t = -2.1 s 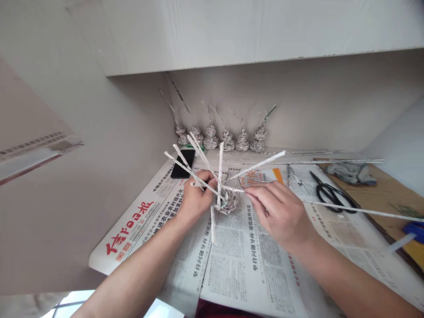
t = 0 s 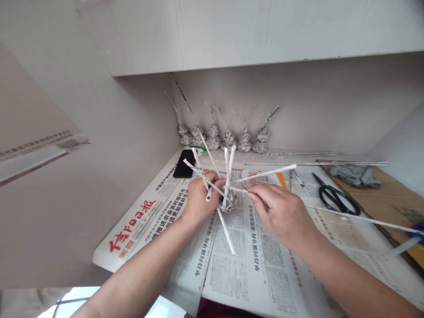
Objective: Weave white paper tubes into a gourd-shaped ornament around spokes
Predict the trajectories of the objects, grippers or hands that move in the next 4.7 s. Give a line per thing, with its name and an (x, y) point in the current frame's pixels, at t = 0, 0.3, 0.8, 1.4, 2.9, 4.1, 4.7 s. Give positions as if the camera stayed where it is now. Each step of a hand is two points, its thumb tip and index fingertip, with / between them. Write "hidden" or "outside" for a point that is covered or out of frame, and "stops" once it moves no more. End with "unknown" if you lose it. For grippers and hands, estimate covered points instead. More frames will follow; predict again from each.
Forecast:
long white paper tube: (325, 210) (325, 210) (327, 211) (324, 212) (338, 226) (350, 224) (353, 217)
right hand: (252, 195)/(248, 195) (252, 195)/(246, 195) (250, 195)/(244, 195) (254, 196)/(247, 196) (241, 190)/(241, 194) (240, 191)/(245, 191) (258, 192)/(264, 202)

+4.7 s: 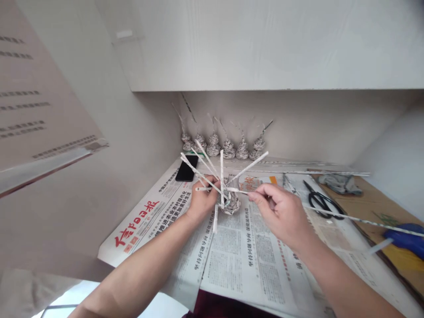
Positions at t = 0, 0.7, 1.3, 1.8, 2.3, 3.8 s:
woven paper gourd with spokes: (229, 201) (243, 194) (248, 190) (252, 195) (255, 204) (255, 199)
long white paper tube: (325, 212) (324, 183) (319, 181) (318, 186) (329, 191) (313, 190)
left hand: (221, 182)/(222, 187) (232, 172)/(230, 175) (238, 172)/(236, 176) (246, 177)/(244, 183) (254, 183)/(255, 181) (253, 181)/(252, 185)
right hand: (251, 192)/(256, 202) (274, 185)/(278, 193) (280, 183)/(279, 191) (287, 179)/(282, 191) (298, 176)/(293, 190) (256, 201)/(259, 196)

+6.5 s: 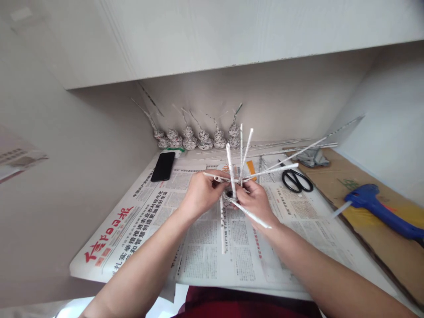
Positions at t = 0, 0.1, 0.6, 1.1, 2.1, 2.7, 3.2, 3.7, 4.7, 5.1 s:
long white paper tube: (299, 152) (300, 152) (295, 156) (298, 154) (280, 154) (272, 158) (267, 161) (264, 162) hidden hidden
left hand: (227, 183)/(234, 178) (226, 183)/(234, 179) (224, 182)/(230, 179) (228, 183)/(230, 181) (228, 184)/(227, 182) (227, 183)/(229, 180) (228, 185)/(230, 184) (231, 181)/(230, 178) (230, 184)/(231, 183) (232, 184)/(233, 182)
right hand: (231, 182)/(231, 185) (230, 183)/(230, 185) (231, 183)/(230, 186) (230, 183)/(229, 182) (234, 184)/(240, 187) (240, 180)/(242, 180) (236, 181)/(235, 182) (233, 182)/(234, 182) (236, 180)/(238, 181) (240, 182)/(241, 184)

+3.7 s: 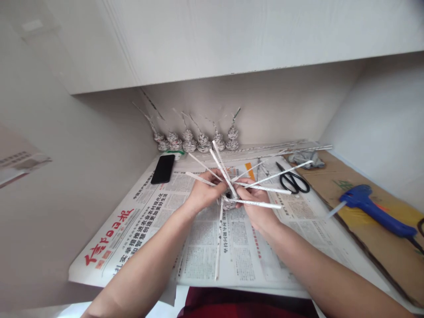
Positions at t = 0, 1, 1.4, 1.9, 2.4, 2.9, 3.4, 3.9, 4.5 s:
long white paper tube: (262, 163) hidden hidden hidden (265, 165) (270, 163) (282, 156) (324, 163) (294, 121)
right hand: (233, 183)/(234, 183) (235, 181)/(237, 183) (239, 184)/(240, 185) (243, 172)/(245, 183) (236, 183)/(236, 182) (232, 184)/(235, 186) (233, 183)/(234, 183) (234, 185)/(235, 182) (235, 182)/(239, 188)

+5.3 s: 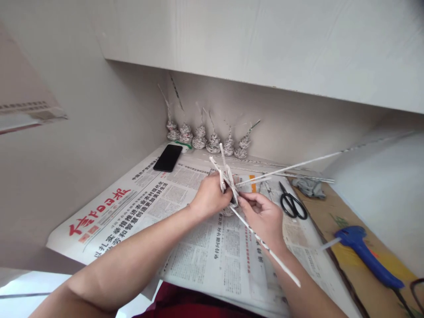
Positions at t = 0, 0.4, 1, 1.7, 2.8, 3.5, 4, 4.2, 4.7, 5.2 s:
woven paper gourd with spokes: (228, 202) (230, 204) (228, 202) (226, 208) (235, 205) (241, 206) (239, 206) (238, 205) (241, 202) (243, 202)
long white paper tube: (321, 158) (323, 155) (319, 163) (279, 163) hidden hidden hidden hidden (299, 164) (312, 158)
left hand: (229, 189)/(235, 186) (229, 188)/(235, 185) (230, 186)/(234, 183) (230, 188)/(233, 183) (247, 202)/(245, 181) (245, 198)/(246, 183) (242, 191)/(245, 182) (246, 195)/(248, 182) (246, 194)/(249, 182) (245, 196)/(252, 186)
right hand: (240, 199)/(240, 195) (244, 197)/(243, 195) (239, 201)/(241, 195) (235, 201)/(237, 195) (251, 192)/(249, 183) (255, 188)/(248, 187) (254, 188)/(246, 185) (253, 191)/(252, 187) (249, 194)/(253, 185) (246, 197)/(245, 190)

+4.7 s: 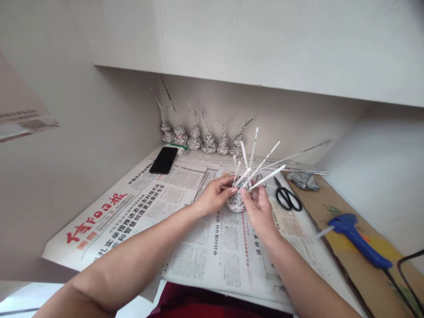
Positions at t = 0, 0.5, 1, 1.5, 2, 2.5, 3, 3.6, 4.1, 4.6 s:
long white paper tube: (289, 157) (300, 151) (296, 160) hidden hidden hidden hidden hidden hidden hidden
left hand: (241, 190)/(243, 178) (240, 191)/(246, 181) (239, 190)/(245, 182) (239, 190)/(245, 186) (235, 188)/(241, 189) (237, 191)/(245, 186) (239, 200)/(247, 186) (238, 202)/(250, 191) (242, 200)/(245, 193) (241, 195)/(240, 184)
right hand: (243, 190)/(247, 181) (241, 193)/(240, 186) (240, 193)/(239, 187) (239, 192)/(235, 181) (237, 193)/(234, 184) (228, 202)/(234, 183) (232, 206)/(228, 193) (233, 205)/(228, 198) (233, 204)/(231, 195) (234, 200)/(232, 193)

